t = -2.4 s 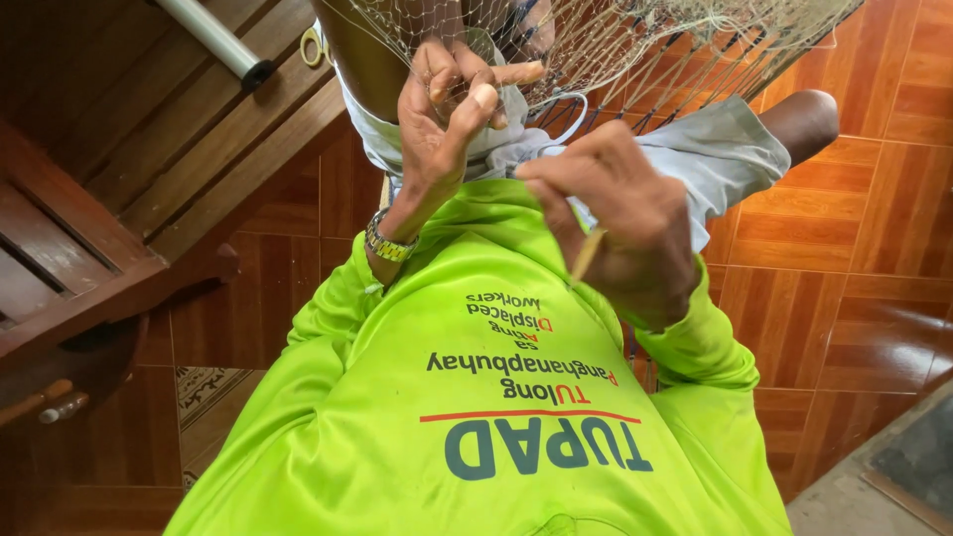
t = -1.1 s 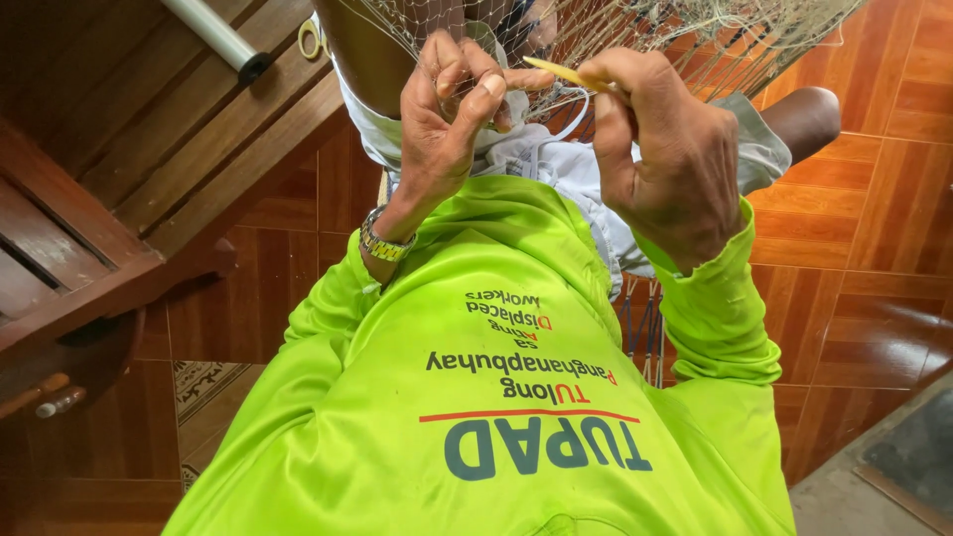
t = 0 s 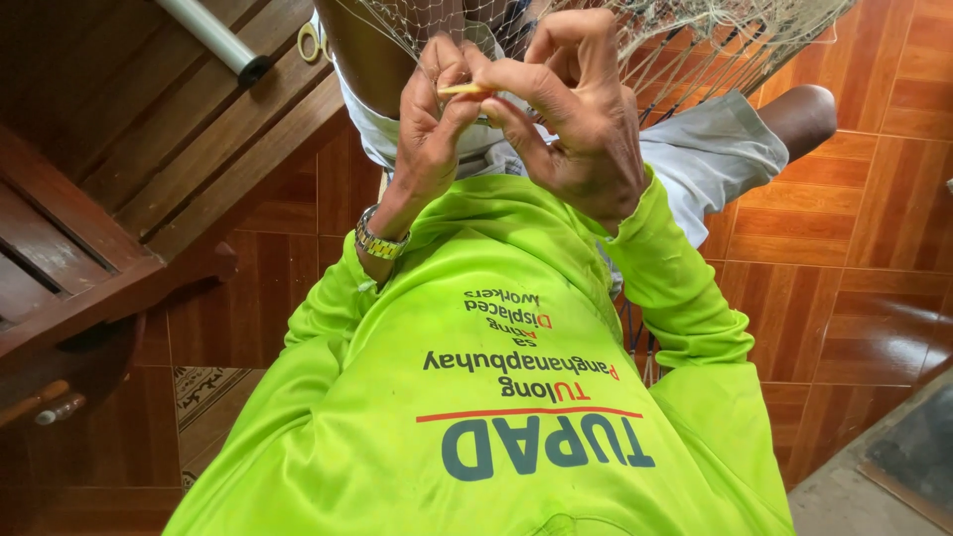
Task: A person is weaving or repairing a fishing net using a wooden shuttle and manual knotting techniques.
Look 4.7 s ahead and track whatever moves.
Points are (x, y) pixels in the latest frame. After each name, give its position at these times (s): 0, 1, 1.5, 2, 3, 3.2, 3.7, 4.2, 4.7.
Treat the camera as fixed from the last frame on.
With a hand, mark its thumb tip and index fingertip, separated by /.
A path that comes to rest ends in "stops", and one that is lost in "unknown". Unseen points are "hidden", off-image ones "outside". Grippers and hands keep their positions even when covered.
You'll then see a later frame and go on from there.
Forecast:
wooden netting shuttle: (468, 89) hidden hidden (803, 53) (387, 279) (389, 287) (398, 284) hidden hidden
white nylon fishing net: (499, 27) (497, 28) (502, 21) (496, 6) (486, 6) (473, 9) (450, 9) (487, 9) (487, 9)
left hand: (476, 93)/(458, 98) (482, 78)/(480, 102) (478, 68)/(479, 96) (485, 67)/(503, 104) (458, 83)/outside (430, 141)/(397, 35) (390, 131)/(420, 103) (409, 130)/(386, 116) (280, 95)/(277, 92)

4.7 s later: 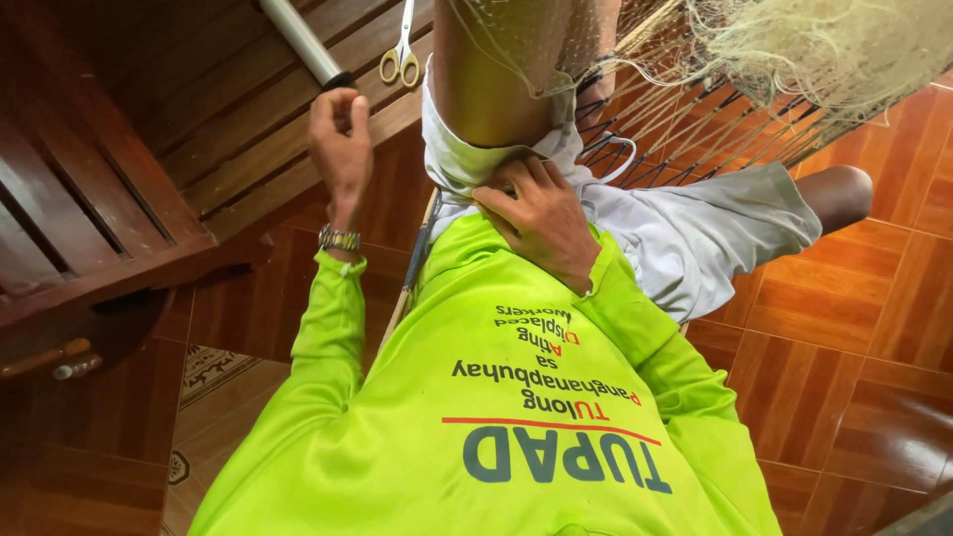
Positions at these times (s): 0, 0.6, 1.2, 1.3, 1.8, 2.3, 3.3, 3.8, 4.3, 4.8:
yellow-handled scissors: (402, 48) (404, 41) (450, 106) (542, 159) (675, 191) (728, 202) (869, 248) (823, 260) (692, 186) (678, 159)
white nylon fishing net: (558, 45) (558, 45) (558, 45) (558, 45) (558, 45) (558, 45) (587, 44) (600, 53) (599, 65) (596, 63)
left hand: (359, 102)/(357, 98) (414, 55)/(392, 39) (439, 150)/(438, 148) (523, 189)/(530, 179) (643, 225)/(663, 205) (603, 112)/(596, 49) (573, 115)/(563, 144) (586, 158)/(573, 192) (614, 189)/(596, 216) (613, 186)/(595, 216)
right hand: (480, 200)/(477, 194) (491, 221)/(498, 205) (584, 211)/(561, 164) (588, 214)/(548, 185) (638, 256)/(615, 198) (687, 256)/(663, 206) (847, 259)/(872, 246) (818, 266)/(839, 256) (666, 220)/(698, 189) (661, 177)/(685, 152)

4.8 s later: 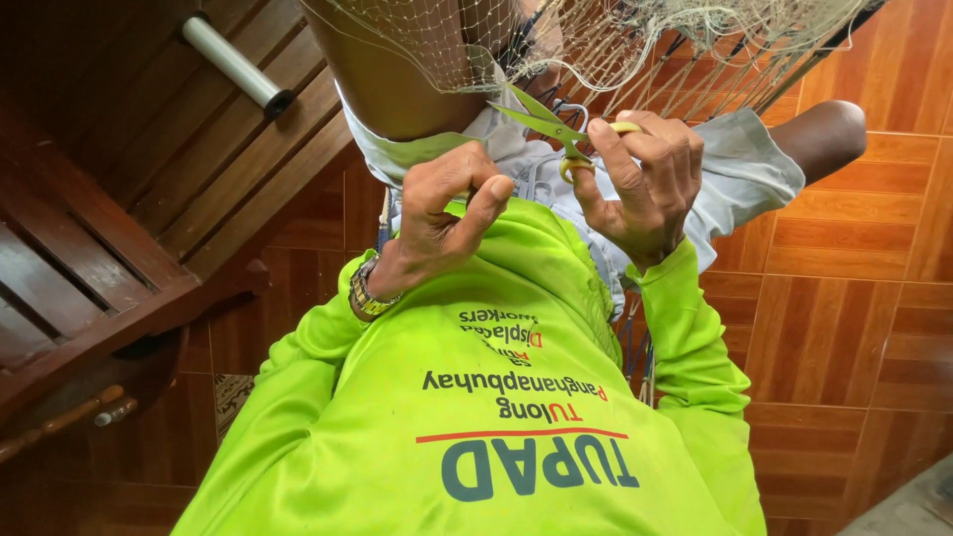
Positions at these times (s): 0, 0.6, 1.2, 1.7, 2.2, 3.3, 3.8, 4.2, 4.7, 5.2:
wooden netting shuttle: hidden hidden hidden (440, 197) (475, 183) (685, 240) (654, 232) (627, 208) (596, 192) (612, 204)
yellow-handled scissors: (566, 136) (554, 113) (508, 183) (200, 71) hidden (318, 61) stops
white nylon fishing net: (476, 42) (473, 48) (474, 34) (474, 34) (474, 34) (491, 70) (487, 82) (446, 74) (454, 51) (471, 37)
left hand: (506, 175)/(501, 208) (507, 170)/(497, 201) (516, 211)/(491, 83) (135, 34)/outside (313, 10)/(315, 18) (527, 168)/(571, 78) (378, 67)/(392, 56) (388, 94)/(400, 97) outside (463, 169)/(501, 114)
right hand: (578, 151)/(589, 122) (572, 138)/(584, 103) (517, 199)/(529, 180) (464, 211)/(461, 180) (517, 179)/(512, 170) (652, 167)/(617, 179) (632, 179)/(599, 182) (581, 158)/(551, 166) (553, 142)/(529, 146) (568, 145)/(543, 150)

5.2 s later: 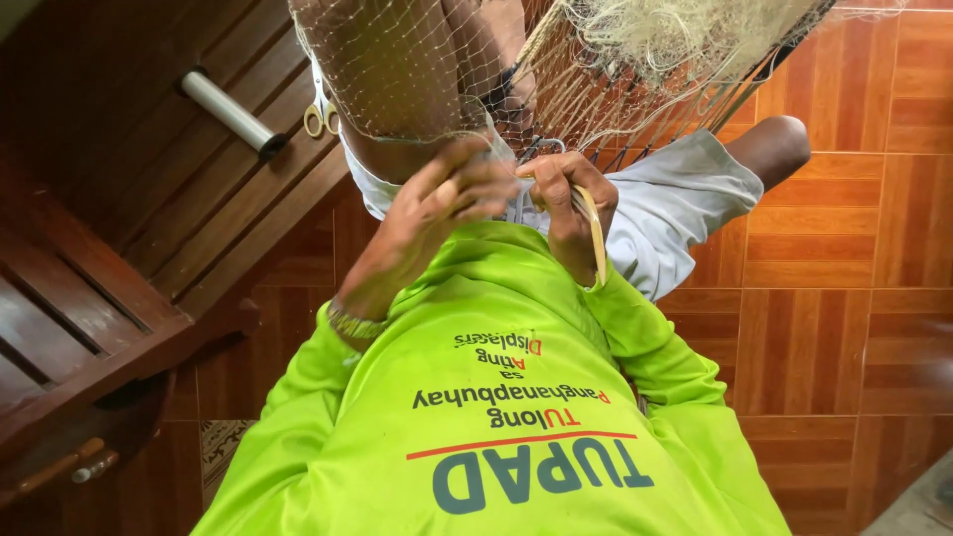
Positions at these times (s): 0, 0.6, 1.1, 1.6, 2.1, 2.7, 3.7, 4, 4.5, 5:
wooden netting shuttle: (591, 220) (609, 182) (670, 172) (669, 196) (682, 194) (657, 163) (610, 81) (604, 88) (558, 114) (556, 116)
white nylon fishing net: (454, 74) (443, 33) (471, 20) (460, 24) (451, 48) (435, 68) (432, 66) (437, 64) (451, 51) (490, 40)
left hand: (452, 189)/(484, 141) (468, 98)/(462, 112) (464, 90)/(474, 133) (435, 80)/(485, 127) (523, 110)/(508, 131) (484, 108)/(486, 71) (485, 105)/(494, 125) (484, 103)/(492, 120) (497, 97)/(501, 111) (468, 175)/(506, 225)
right hand: (545, 165)/(524, 171) (555, 141)/(550, 124) (587, 121)/(571, 127) (603, 142)/(587, 151) (617, 140)/(602, 159) (592, 137)/(604, 121) (671, 93)/(659, 86) (669, 93)/(653, 86) (612, 99)/(600, 92) (595, 93)/(597, 97)

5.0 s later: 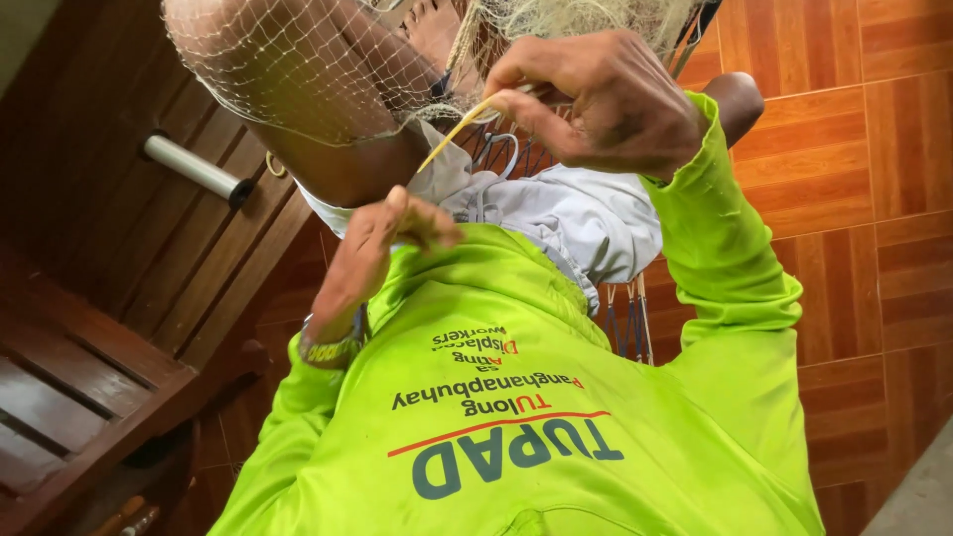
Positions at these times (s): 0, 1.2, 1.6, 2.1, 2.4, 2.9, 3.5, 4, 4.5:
wooden netting shuttle: (465, 124) (471, 93) (455, 109) (457, 91) (455, 85) (460, 84) (437, 106) (426, 142) (413, 185)
left hand: (396, 194)/(454, 232) (430, 110)/(448, 114) (430, 105)/(433, 135) (416, 107)/(438, 118) (409, 99)/(431, 108) (413, 98)/(438, 108) (407, 142)/(437, 133) (407, 154)/(404, 106) (482, 177)/(487, 149)
right hand: (495, 95)/(500, 98) (561, 100)/(550, 99) (592, 125)/(579, 132) (469, 157)/(462, 125) (535, 162)/(530, 164) (451, 160)/(443, 125) (592, 176)/(575, 171) (572, 186)/(559, 182) (488, 198)/(479, 192)

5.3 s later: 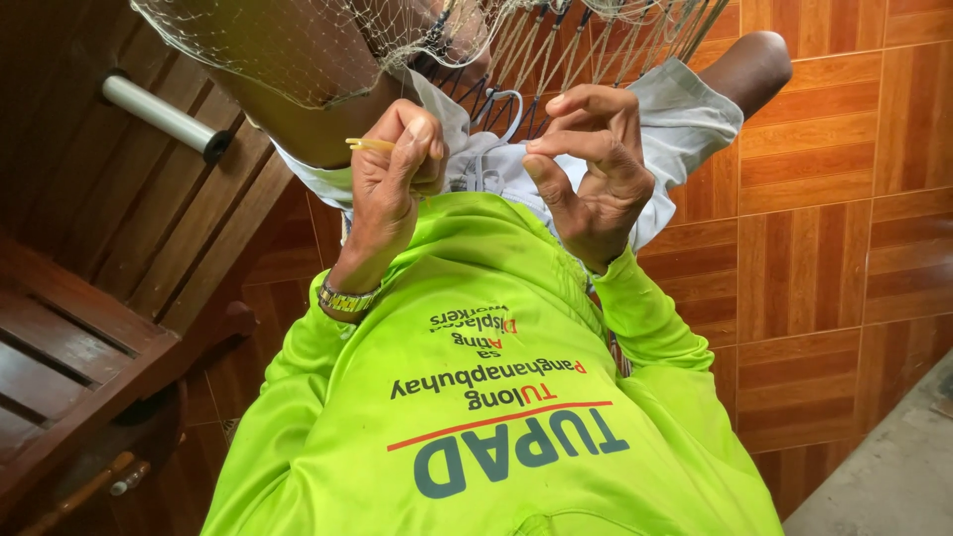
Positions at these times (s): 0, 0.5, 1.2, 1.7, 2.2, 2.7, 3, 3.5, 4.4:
wooden netting shuttle: (375, 146) (369, 151) (412, 215) (390, 223) (364, 215) (357, 200) (361, 198) (356, 185) (377, 212)
left hand: (416, 128)/(426, 152) (414, 128)/(426, 152) (441, 165)/(461, 133) (440, 160)/(448, 157) (406, 157)/(430, 152) (402, 152)/(431, 162) (412, 156)/(443, 173) (408, 167)/(430, 182) (421, 169)/(437, 168)
right hand: (530, 155)/(536, 149) (543, 159)/(548, 151) (474, 190)/(468, 192) (442, 143)/(450, 148) (450, 101)/(445, 108) (432, 112)/(429, 123) (429, 133)/(431, 136) (435, 154)/(395, 148) (440, 115)/(435, 120)

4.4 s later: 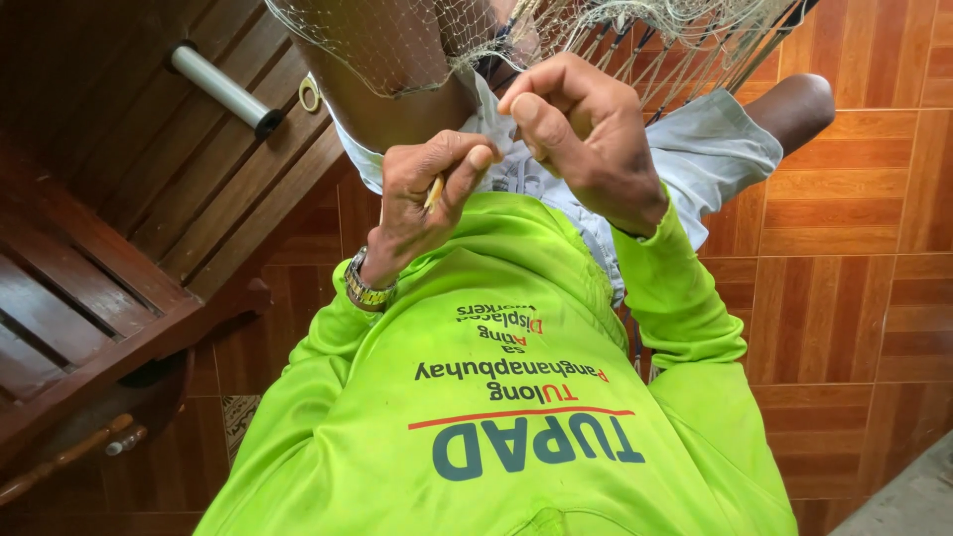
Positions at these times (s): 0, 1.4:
left hand: (484, 154)/(497, 156) (480, 155)/(488, 186)
right hand: (516, 102)/(507, 108) (507, 157)/(508, 162)

